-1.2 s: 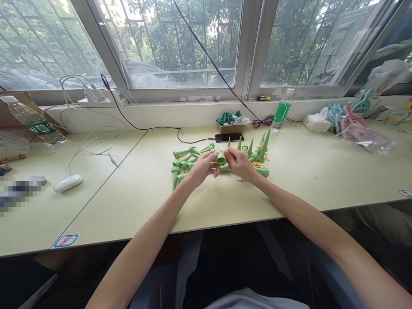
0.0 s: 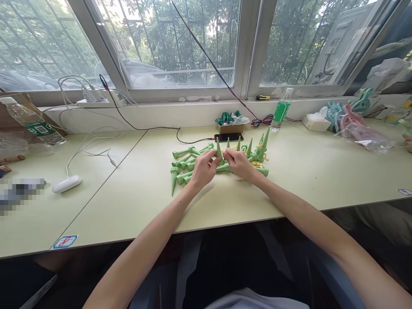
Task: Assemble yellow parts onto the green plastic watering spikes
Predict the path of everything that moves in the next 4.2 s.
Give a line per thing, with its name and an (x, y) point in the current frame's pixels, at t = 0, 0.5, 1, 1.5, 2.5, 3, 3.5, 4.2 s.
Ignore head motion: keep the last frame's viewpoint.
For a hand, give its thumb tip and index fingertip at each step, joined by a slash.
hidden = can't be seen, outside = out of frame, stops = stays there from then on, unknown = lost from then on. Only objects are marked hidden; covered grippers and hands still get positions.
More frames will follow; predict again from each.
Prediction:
green plastic watering spike: (219, 152) (219, 154) (221, 157) (222, 163) (223, 163) (219, 165) (213, 161) (210, 160)
left hand: (221, 158)/(222, 158) (219, 156)/(220, 155) (221, 152)/(221, 164) (222, 156)/(220, 161) (225, 157)/(220, 159) (226, 155)/(220, 150) (218, 150)/(213, 150) (214, 149)/(210, 149)
right hand: (223, 153)/(230, 161) (222, 150)/(228, 161) (223, 152)/(231, 161) (223, 151)/(231, 161) (225, 148)/(230, 161) (222, 151)/(226, 163) (225, 151)/(225, 157) (229, 165)/(231, 169)

